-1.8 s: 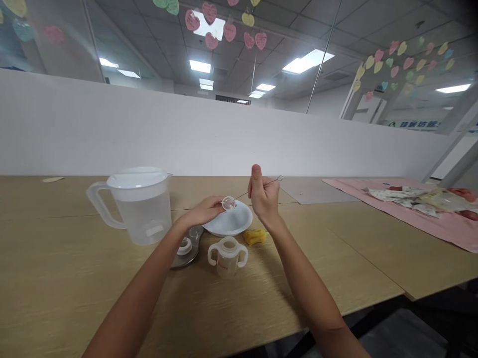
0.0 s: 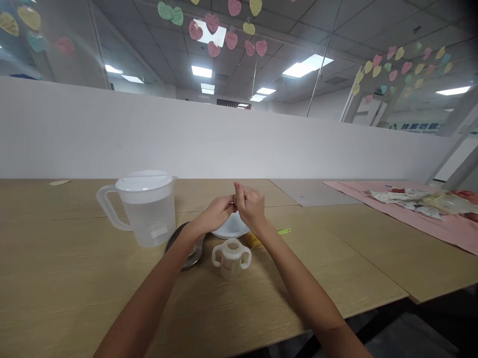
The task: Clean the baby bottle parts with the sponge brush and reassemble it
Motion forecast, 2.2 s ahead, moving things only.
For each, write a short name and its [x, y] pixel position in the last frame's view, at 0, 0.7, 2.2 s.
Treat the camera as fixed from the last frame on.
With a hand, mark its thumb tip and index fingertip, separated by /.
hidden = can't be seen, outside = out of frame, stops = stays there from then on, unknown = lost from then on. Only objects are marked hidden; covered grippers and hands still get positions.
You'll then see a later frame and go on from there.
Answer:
left hand: [237, 205]/[244, 210] [241, 202]/[246, 209] [232, 201]/[230, 209]
right hand: [237, 186]/[236, 202] [249, 185]/[252, 200] unknown

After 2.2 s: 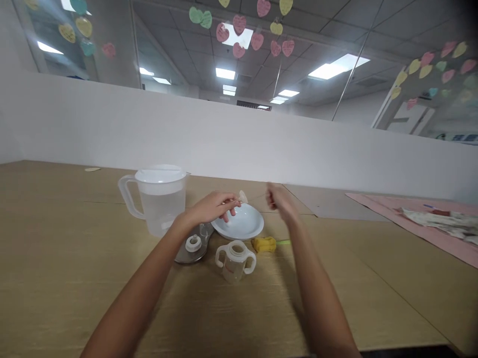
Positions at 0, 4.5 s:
left hand: [241, 202]/[239, 209] [273, 231]/[281, 163]

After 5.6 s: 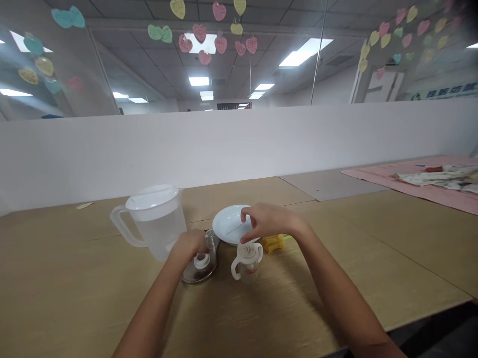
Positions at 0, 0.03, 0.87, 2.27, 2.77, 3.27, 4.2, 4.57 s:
clear silicone nipple: [247, 249] [247, 249] [247, 249] [247, 249] [244, 243] [242, 238] stops
white screw collar ring: [201, 261] [201, 261] [247, 207] [246, 211] [243, 241] [243, 247] stops
right hand: [243, 242]/[244, 223] [243, 241]/[244, 222] [235, 211]/[227, 196] [235, 214]/[244, 213] [240, 240]/[236, 238] [245, 240]/[239, 241] [248, 237]/[238, 243] [241, 237]/[248, 237]

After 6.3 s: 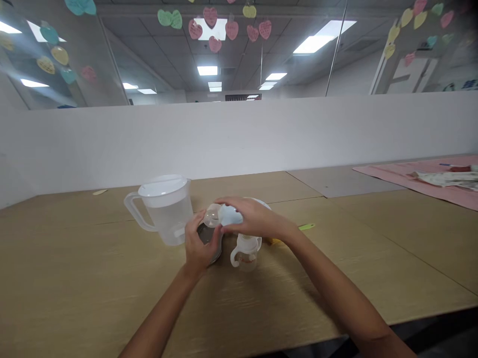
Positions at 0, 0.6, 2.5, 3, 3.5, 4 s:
clear bottle cap: [213, 216] [249, 229] [245, 231] [246, 232] [246, 233] hidden
left hand: [217, 227]/[202, 214] [253, 253]/[241, 227] unknown
right hand: [223, 228]/[215, 205] [255, 241]/[242, 228] [249, 248]/[244, 229] [251, 249]/[246, 230] [248, 247]/[236, 219] [219, 230]/[219, 221]

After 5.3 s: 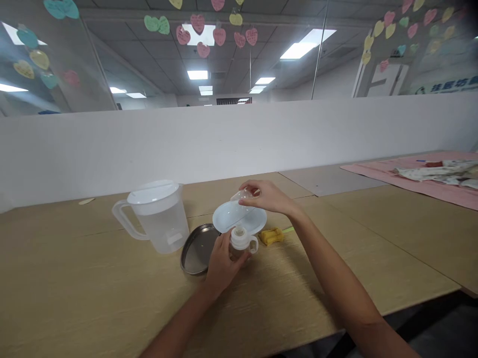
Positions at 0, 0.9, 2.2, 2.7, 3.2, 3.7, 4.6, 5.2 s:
clear silicone nipple: [240, 231] hidden [254, 182] [248, 208] [239, 216] hidden hidden hidden
white screw collar ring: [240, 238] [242, 241] [252, 188] [247, 213] [237, 221] [255, 221] [244, 219] [235, 217]
clear bottle cap: [242, 197] hidden [237, 221] [237, 221] [237, 221] [237, 221] [237, 221] hidden
left hand: [248, 253]/[237, 229] [249, 253]/[240, 232] [248, 255]/[234, 226] [233, 242]/[234, 228] [227, 236]/[236, 232] [227, 236]/[235, 231] [233, 240]/[233, 226] [230, 241]/[224, 224]
right hand: [242, 205]/[240, 195] [228, 238]/[243, 233] [257, 179]/[254, 176] [248, 203]/[252, 207] [240, 207]/[243, 212] [238, 213]/[239, 216] [246, 209]/[255, 211] [234, 208]/[223, 206]

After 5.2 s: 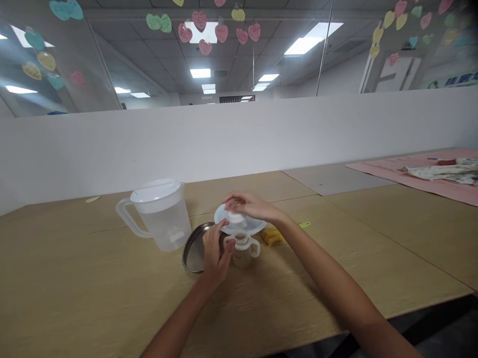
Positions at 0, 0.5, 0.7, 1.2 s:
white screw collar ring: [235, 216] [219, 230] [221, 234] [218, 229]
right hand: [235, 207]/[224, 205] [215, 232]/[213, 227] [218, 229]/[223, 234] [245, 214]/[247, 215]

